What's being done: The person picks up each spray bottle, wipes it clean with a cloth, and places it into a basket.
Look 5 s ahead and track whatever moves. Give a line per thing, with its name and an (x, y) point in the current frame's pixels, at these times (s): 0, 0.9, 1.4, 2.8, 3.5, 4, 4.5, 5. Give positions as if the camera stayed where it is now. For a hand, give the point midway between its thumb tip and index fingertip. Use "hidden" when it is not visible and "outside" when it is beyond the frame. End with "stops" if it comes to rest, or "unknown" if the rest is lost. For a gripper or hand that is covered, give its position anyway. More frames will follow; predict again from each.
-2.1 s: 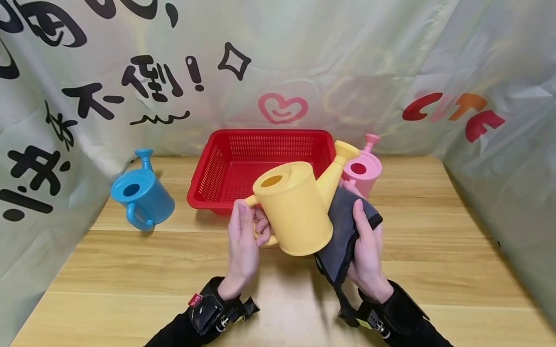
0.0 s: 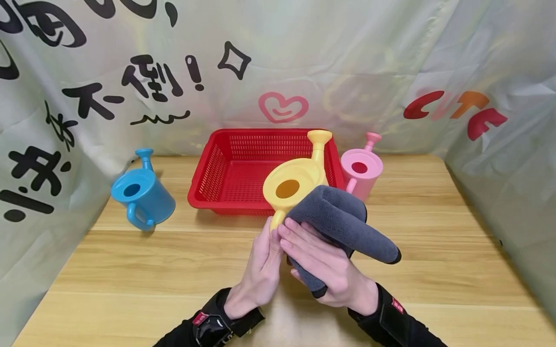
yellow watering can: (296, 191) (307, 205) (306, 205) (294, 196) (301, 198) (310, 206) (324, 209) (327, 208)
dark gray cleaning cloth: (337, 222) (350, 200) (344, 205) (338, 204) (344, 216) (356, 236) (358, 258) (360, 259)
left hand: (293, 228) (296, 244) (294, 242) (286, 234) (275, 244) (266, 238) (279, 233) (287, 217)
right hand: (290, 257) (329, 213) (339, 204) (310, 233) (353, 192) (354, 195) (361, 193) (366, 189)

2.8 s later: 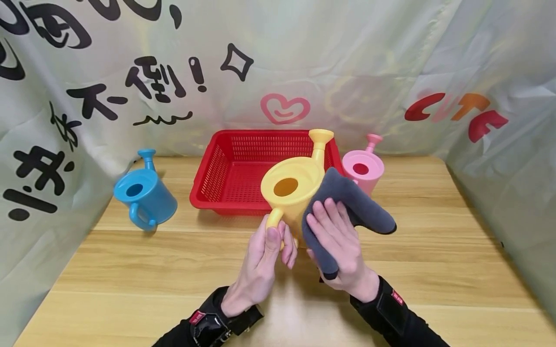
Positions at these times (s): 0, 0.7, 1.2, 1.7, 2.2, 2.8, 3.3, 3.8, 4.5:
yellow watering can: (296, 196) (304, 198) (313, 206) (326, 209) (329, 208) stops
dark gray cleaning cloth: (341, 204) (346, 217) (358, 236) (359, 258) (362, 259) stops
left hand: (288, 234) (277, 243) (269, 238) (281, 233) (290, 217) (289, 214) (288, 214) (288, 213) (285, 208)
right hand: (312, 233) (355, 192) (356, 196) (363, 193) (368, 190) stops

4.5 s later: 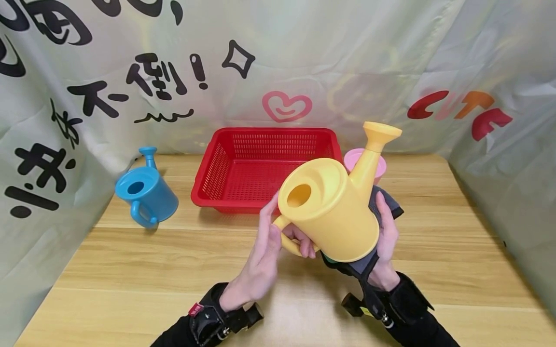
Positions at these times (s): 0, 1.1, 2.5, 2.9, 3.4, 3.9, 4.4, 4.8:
yellow watering can: (333, 210) (329, 220) (243, 177) stops
dark gray cleaning cloth: (367, 261) (374, 206) hidden (353, 211) stops
left hand: (287, 207) (295, 228) (229, 159) (237, 164) (247, 164) (249, 160) (249, 161) (245, 163)

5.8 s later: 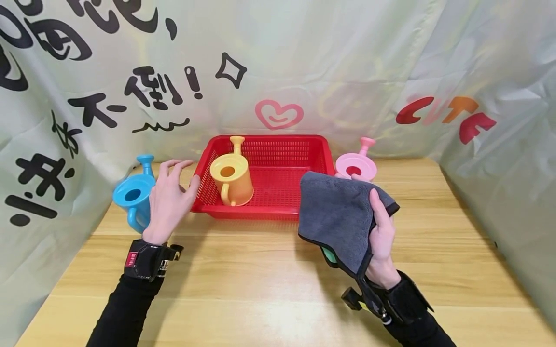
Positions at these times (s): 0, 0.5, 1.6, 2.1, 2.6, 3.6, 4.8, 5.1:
dark gray cleaning cloth: (339, 216) (339, 216) (340, 216) (344, 212) (354, 209) (375, 202) (340, 207) (334, 203)
left hand: (198, 169) (202, 174) (267, 194) (272, 192) (274, 194) (303, 201) (320, 190) (313, 186)
right hand: (369, 186) (369, 184) (372, 188) (377, 183) (388, 177) (415, 173) (362, 187) (343, 193)

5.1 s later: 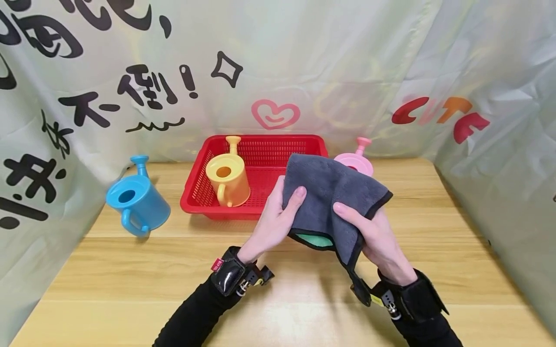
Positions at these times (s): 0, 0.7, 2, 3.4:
dark gray cleaning cloth: (332, 203) (371, 184) (377, 182) (373, 186)
left hand: (310, 186) (317, 199) (327, 217) (330, 212)
right hand: (340, 193) (392, 176) (403, 176) (397, 181)

